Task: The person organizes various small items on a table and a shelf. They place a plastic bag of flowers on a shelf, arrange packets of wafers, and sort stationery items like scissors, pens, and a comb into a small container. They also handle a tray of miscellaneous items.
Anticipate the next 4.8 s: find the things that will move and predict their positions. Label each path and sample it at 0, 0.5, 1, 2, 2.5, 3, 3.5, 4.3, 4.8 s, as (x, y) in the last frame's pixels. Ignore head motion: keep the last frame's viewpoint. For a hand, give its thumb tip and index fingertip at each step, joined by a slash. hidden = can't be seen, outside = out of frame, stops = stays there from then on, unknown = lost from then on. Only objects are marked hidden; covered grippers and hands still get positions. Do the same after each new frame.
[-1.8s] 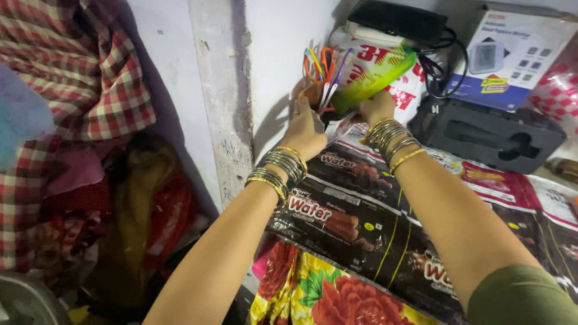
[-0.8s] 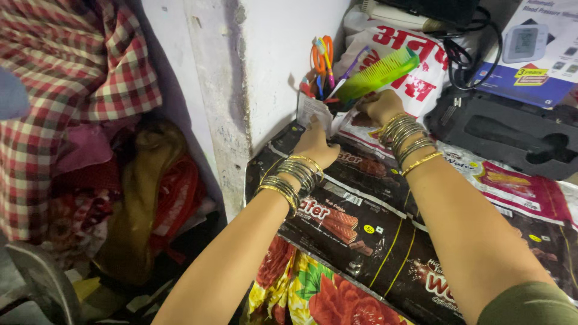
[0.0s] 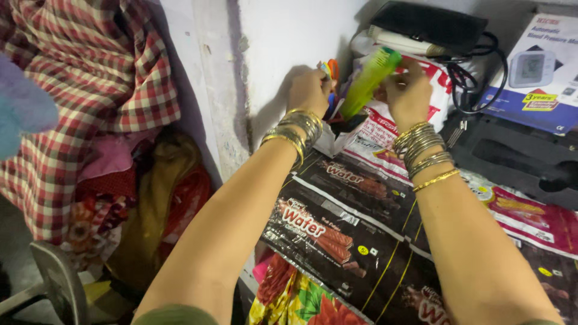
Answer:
green comb: (370, 81) (366, 68) (369, 69) (350, 71) (359, 65) (371, 65) (361, 61) (355, 72) (360, 66)
purple toothbrush: hidden hidden hidden hidden (354, 77) (363, 79) (348, 71) (359, 89) (369, 82)
left hand: (331, 81)/(327, 81) (340, 72)/(332, 65) (343, 75)/(339, 71) (336, 65)/(332, 59) (338, 84)/(334, 58) (339, 99)/(345, 92) (350, 93)/(342, 92) (324, 142)/(330, 130) (353, 108)/(359, 99)
right hand: (388, 79)/(395, 62) (365, 98)/(385, 59) (370, 95)/(379, 59) (348, 119)/(352, 81) (364, 99)/(358, 83) (369, 104)/(364, 80) (358, 111)/(357, 83) (359, 105)/(359, 94) (372, 105)/(368, 89)

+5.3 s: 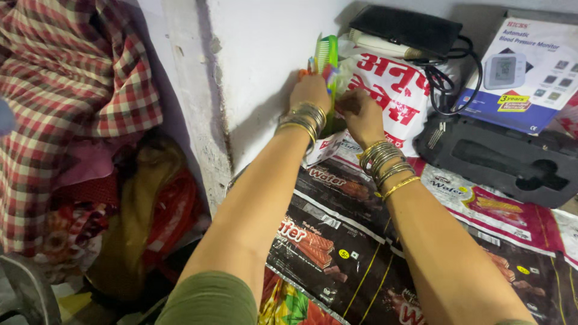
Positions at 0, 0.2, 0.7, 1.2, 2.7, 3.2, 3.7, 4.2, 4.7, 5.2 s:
green comb: (330, 74) (337, 75) (336, 76) (334, 77) (316, 105) hidden hidden hidden hidden hidden
orange-handled scissors: (303, 76) hidden hidden hidden (284, 103) hidden hidden hidden hidden hidden
purple toothbrush: (329, 72) (324, 65) (328, 48) (322, 67) hidden hidden hidden hidden hidden hidden
left hand: (324, 92)/(318, 88) (319, 80)/(315, 78) (324, 67)/(319, 69) (314, 75)/(311, 77) (218, 183)/(220, 152) outside unknown
right hand: (347, 112)/(343, 100) (338, 117)/(332, 101) (340, 117)/(335, 105) (344, 113)/(338, 104) (267, 151)/(261, 137) outside outside outside outside outside

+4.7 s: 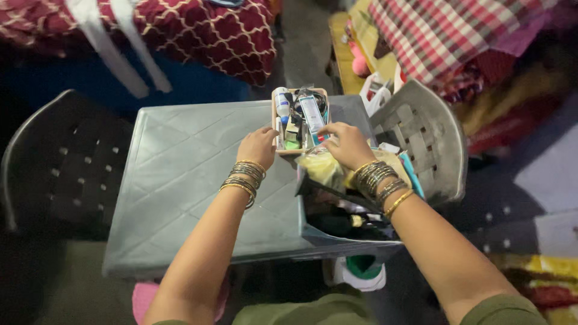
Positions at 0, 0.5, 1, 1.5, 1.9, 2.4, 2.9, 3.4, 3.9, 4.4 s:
peach plastic tray: (301, 120) (312, 127) (288, 141) (252, 156) (245, 159) (237, 162) stops
teal and clear flat packet: (312, 116) (312, 116) (312, 116) (277, 154) (267, 157) (287, 147) (273, 163) (269, 158) stops
small translucent flat case: hidden hidden hidden (261, 177) (261, 177) (261, 177) (261, 177) (262, 189) (302, 154) (306, 179)
coiled black cable: (309, 99) (309, 99) (309, 99) (309, 99) (309, 99) (309, 99) (309, 99) (250, 153) (246, 152) (247, 143)
left hand: (272, 147)/(276, 134) (291, 148)/(286, 143) (255, 166)/(255, 147) (222, 185)/(217, 168) (220, 184)/(208, 169) (265, 191)/(253, 166) (264, 196)/(250, 166) (254, 184)/(252, 165) (249, 169)/(246, 163) (241, 150)/(239, 147)
right hand: (325, 142)/(320, 132) (325, 149)/(321, 143) (311, 145)/(306, 134) (284, 169)/(282, 147) (278, 161)/(278, 153) (298, 163)/(304, 154) (291, 183)/(292, 163) (266, 181)/(263, 168) (306, 164)/(308, 155) (301, 193)/(298, 181)

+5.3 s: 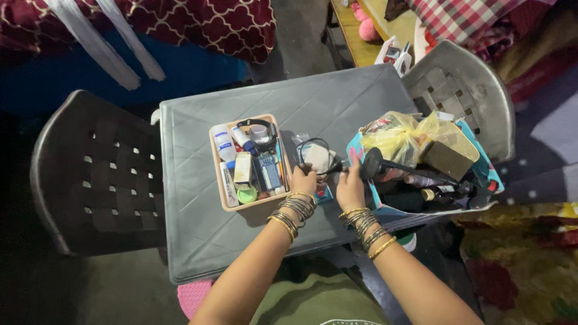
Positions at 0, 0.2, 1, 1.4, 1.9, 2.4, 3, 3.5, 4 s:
coiled black cable: (318, 157) (319, 156) (309, 169) stops
small dark blue box: (269, 171) (269, 171) (263, 175) (305, 144) (310, 158) hidden hidden hidden hidden
small cream carton: (242, 168) (242, 168) (239, 168) (219, 164) (267, 155) (306, 148) stops
white bottle with blue cap: (225, 146) (225, 146) (225, 146) (225, 146) (225, 146) (225, 146) (221, 143) (219, 144) (272, 136)
slim white box: (228, 185) (228, 185) (228, 185) (228, 185) (228, 185) (228, 185) (215, 177) (204, 171) (199, 169)
left hand: (314, 169)/(312, 164) (324, 175)/(318, 172) (248, 182)/(232, 179) (223, 181)/(210, 175) (266, 178)/(251, 166) (287, 163)/(278, 157) (232, 174)/(216, 157) (211, 185)/(202, 164) (205, 179)/(192, 177)
right hand: (342, 175)/(355, 153) (339, 179)/(352, 154) (269, 192)/(259, 157) (298, 158)/(305, 129) (326, 151)/(326, 131) (314, 158)/(308, 144) (239, 173)/(224, 160) (236, 156)/(232, 149) (283, 150)/(279, 139)

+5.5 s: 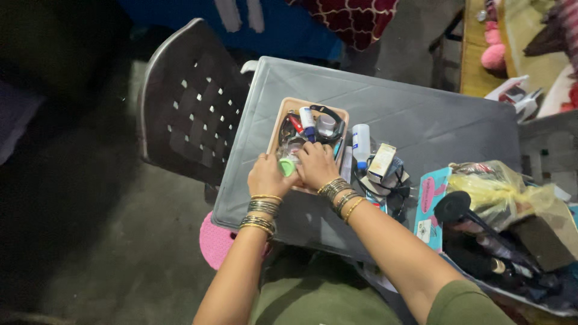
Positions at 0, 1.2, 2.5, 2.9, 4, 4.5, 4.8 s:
small green-lidded jar: (286, 166) (376, 104) (375, 116) stops
round clear container: (294, 149) (388, 118) (395, 128) stops
white tube with navy cap: (308, 123) (308, 123) (307, 115) (309, 122) (380, 134) (382, 139) (384, 142)
black wristwatch: (328, 115) (328, 115) (326, 114) (325, 117) (414, 138) (423, 149) (423, 149)
left hand: (297, 170)/(277, 162) (367, 121)/(365, 105) (310, 119)/(298, 120) (313, 127)/(298, 126) (376, 149)/(368, 144) (294, 125)/(290, 115) (281, 137)/(277, 130)
right hand: (298, 165)/(297, 153) (378, 129)/(382, 131) (331, 137)/(331, 131) (329, 138)/(328, 135) (406, 150)/(408, 152) (356, 119)/(352, 117) (301, 141)/(290, 120)

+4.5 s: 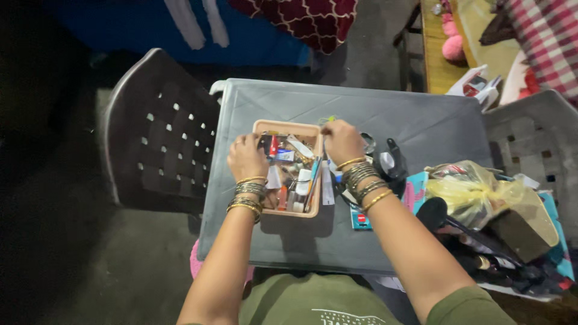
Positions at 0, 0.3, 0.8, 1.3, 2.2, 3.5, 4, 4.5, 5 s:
peach plastic tray: (285, 168) (283, 169) (275, 173) (265, 175) (259, 175) stops
bunch of nail clippers and small items: (274, 147) (265, 151) (260, 155) (275, 143) (322, 151) stops
bunch of small cosmetic bottles and pencils: (303, 186) (303, 186) (303, 186) (303, 186) (288, 178) (279, 181) (282, 171) (322, 170) (319, 175)
left hand: (264, 150)/(259, 139) (253, 163)/(248, 155) (245, 167)/(242, 164) (254, 178)/(243, 170) (302, 198)/(277, 173) (270, 189)/(258, 173) (272, 178)/(270, 170) (310, 174)/(309, 168) (295, 176)/(296, 169)
right hand: (328, 135)/(324, 133) (275, 165)/(259, 145) (272, 165)/(256, 145) (282, 150)/(275, 135) (318, 157)/(332, 139) (287, 184)/(265, 177) (288, 181)/(271, 171) (330, 172)/(318, 162) (336, 157)/(327, 149)

